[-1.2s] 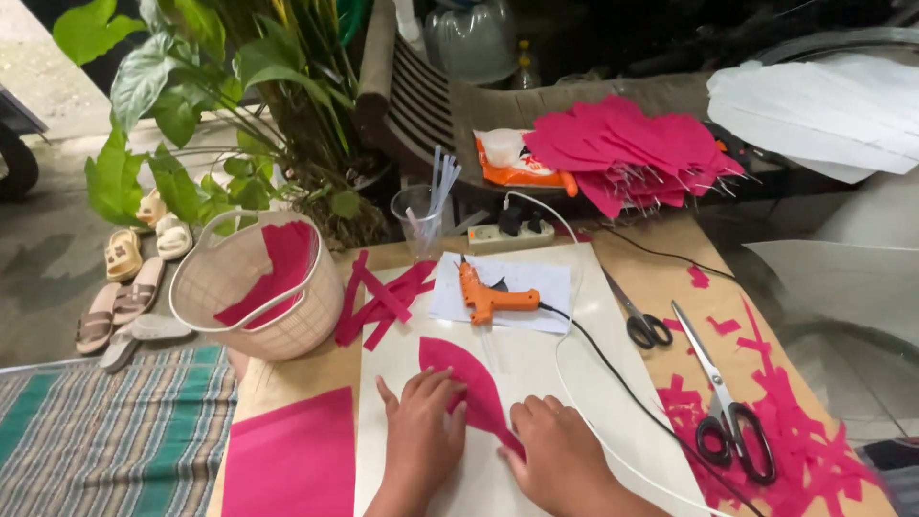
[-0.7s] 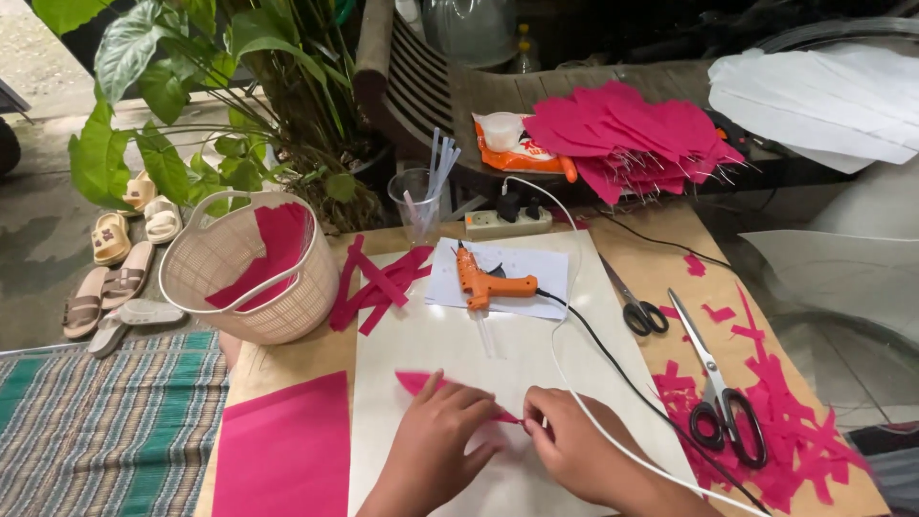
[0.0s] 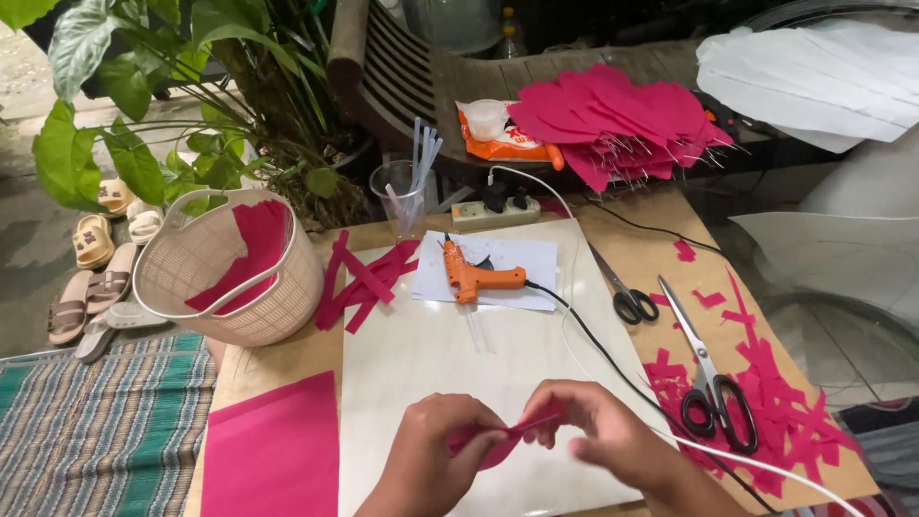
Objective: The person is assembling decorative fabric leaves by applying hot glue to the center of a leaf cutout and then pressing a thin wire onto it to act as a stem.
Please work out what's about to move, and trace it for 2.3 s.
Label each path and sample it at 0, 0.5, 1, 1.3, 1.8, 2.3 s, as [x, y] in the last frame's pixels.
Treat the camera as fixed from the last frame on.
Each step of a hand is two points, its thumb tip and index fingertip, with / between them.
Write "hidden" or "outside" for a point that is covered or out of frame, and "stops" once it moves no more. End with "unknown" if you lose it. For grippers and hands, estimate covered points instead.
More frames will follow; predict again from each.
pink fabric leaf cutout: [495, 438] [494, 439] [462, 406] [465, 405] [457, 418] [453, 414]
large black-handled scissors: [709, 378] [709, 378] [709, 378] [707, 362] [715, 370] [772, 405]
left hand: [501, 434]/[504, 436] [510, 426]/[505, 425] [471, 400]/[466, 396] [470, 399]/[468, 396] [464, 413]/[461, 409] [458, 411]/[454, 405]
right hand: [552, 440]/[525, 431] [512, 414]/[511, 422] outside/[669, 508] [706, 401]/[725, 405] [728, 397]/[730, 400] [772, 465]/[770, 410]

